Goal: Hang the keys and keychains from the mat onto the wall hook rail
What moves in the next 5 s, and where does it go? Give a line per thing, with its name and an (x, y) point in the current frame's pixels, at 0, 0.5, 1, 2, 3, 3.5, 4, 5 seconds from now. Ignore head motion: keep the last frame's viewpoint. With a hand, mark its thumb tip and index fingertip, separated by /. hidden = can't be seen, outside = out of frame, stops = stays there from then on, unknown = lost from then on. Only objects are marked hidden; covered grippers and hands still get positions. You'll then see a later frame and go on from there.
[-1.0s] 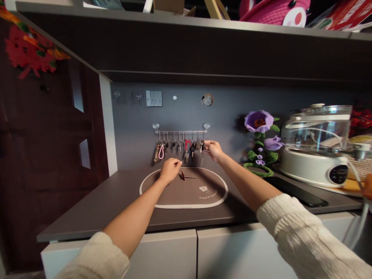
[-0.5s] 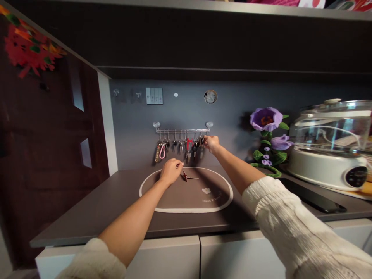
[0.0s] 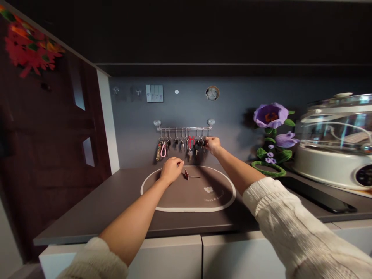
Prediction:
key with red-orange tag: (187, 174) (186, 174) (186, 173) (185, 175) (187, 166) (189, 163) (186, 167) (184, 171)
right hand: (204, 137)/(205, 139) (206, 140)/(205, 141) (199, 145)/(200, 143) (187, 173)/(189, 177) (192, 164)/(191, 168) (197, 162)/(195, 166) (191, 169)/(190, 173) (187, 165)/(188, 165)

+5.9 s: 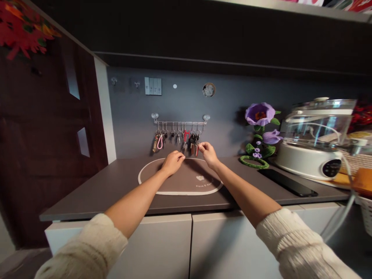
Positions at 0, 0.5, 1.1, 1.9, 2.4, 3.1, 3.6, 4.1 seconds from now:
keys with brown and gold strap: (155, 142) (155, 142) (155, 142) (155, 142) (155, 142) (155, 142) (159, 138) (160, 135)
key with red-orange tag: (197, 150) (207, 137) (206, 137) (203, 137) (203, 137) (203, 137) (201, 135) (203, 134)
left hand: (183, 157)/(185, 159) (185, 160)/(187, 163) (184, 160)/(186, 163) (180, 158)/(173, 140) (169, 184)/(156, 152) (160, 151)/(149, 140) (170, 137)/(164, 137) (170, 132)/(165, 133)
right hand: (199, 144)/(199, 147) (206, 133)/(208, 133) (205, 134)/(205, 134) (197, 145)/(203, 134) (186, 178)/(197, 150) (198, 145)/(206, 138) (191, 136)/(199, 133) (193, 132)/(201, 132)

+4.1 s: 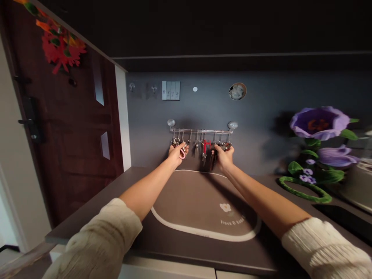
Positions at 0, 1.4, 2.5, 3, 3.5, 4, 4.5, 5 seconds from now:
keys with brown and gold strap: (176, 145) hidden hidden hidden hidden (167, 190) (173, 187) (178, 184)
pink loop keychain: (183, 152) hidden (174, 197) stops
key with red-orange tag: (228, 147) (201, 187) hidden hidden hidden hidden hidden hidden
keys with red clip: (205, 148) hidden (205, 176) (203, 185) stops
keys with black fob and brown strap: (214, 156) (216, 188) (216, 188) hidden hidden hidden hidden hidden
small bunch of metal keys: (187, 147) (191, 193) stops
left hand: (186, 142)/(181, 143) (197, 202)/(199, 183) (183, 186)/(181, 174) (171, 156)/(165, 181) (160, 167)/(157, 191) (176, 162)/(172, 172) (180, 175)/(181, 176) (186, 188)/(187, 187)

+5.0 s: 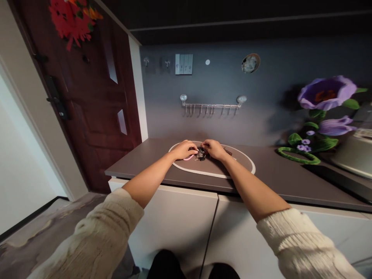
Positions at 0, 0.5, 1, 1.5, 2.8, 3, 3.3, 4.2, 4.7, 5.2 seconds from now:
keys with brown and gold strap: (191, 148) (195, 147) (195, 145) (196, 145) (190, 135) (187, 132) (185, 124) stops
left hand: (197, 152)/(198, 152) (194, 147)/(194, 147) (192, 144)/(192, 144) (194, 142)/(195, 143) (185, 132)/(188, 135) (180, 132)/(182, 134) (174, 132)/(177, 135) (175, 133)/(177, 135) (176, 133)/(178, 135) (186, 137)/(187, 139)
right hand: (203, 146)/(201, 148) (201, 148)/(199, 148) (199, 145)/(199, 146) (199, 140)/(199, 141) (194, 129)/(196, 132) (193, 123)/(194, 126) (192, 115)/(191, 117) (190, 114)/(188, 116) (191, 116)/(189, 118) (196, 122)/(194, 122)

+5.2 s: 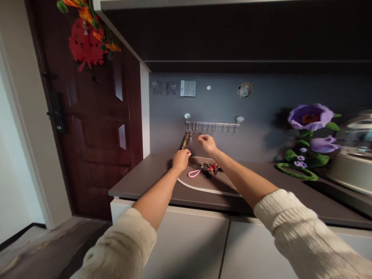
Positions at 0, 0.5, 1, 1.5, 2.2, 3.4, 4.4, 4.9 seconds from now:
pink loop keychain: (194, 173) (194, 173) (194, 173) (194, 173) (195, 170) (204, 165) (204, 154) (199, 143)
left hand: (189, 154)/(190, 155) (193, 161)/(194, 162) (194, 166)/(195, 165) (194, 164)/(194, 165) (194, 157)/(195, 158) (197, 157)/(197, 156) (189, 154)/(189, 156) (187, 153)/(187, 156)
right hand: (198, 139)/(197, 139) (204, 158)/(202, 158) (203, 164)/(200, 163) (203, 164)/(199, 163) (201, 161)/(200, 161) (206, 152)/(206, 154) (205, 144)/(205, 146) (200, 132)/(200, 134)

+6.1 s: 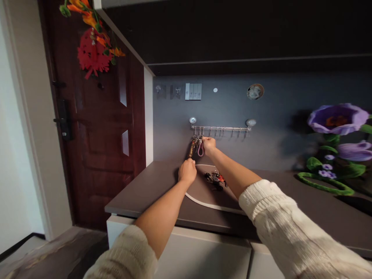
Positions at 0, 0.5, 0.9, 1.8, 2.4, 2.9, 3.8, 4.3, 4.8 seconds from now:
small black-headed key: hidden hidden hidden hidden (204, 176) (206, 175) (205, 170) (207, 169) (212, 160)
left hand: (193, 162)/(194, 165) (194, 162)/(195, 165) (195, 162)/(195, 166) (200, 174)/(201, 168) (202, 173)/(201, 174) (203, 171)/(203, 173) (203, 164)/(204, 167) (205, 163)/(206, 165) (204, 166)/(205, 168)
right hand: (201, 137)/(200, 139) (200, 138)/(200, 140) (204, 141)/(203, 139) (213, 169)/(209, 167) (212, 171)/(208, 169) (212, 171)/(207, 170) (208, 167)/(207, 168) (211, 166)/(209, 168) (215, 157)/(214, 158)

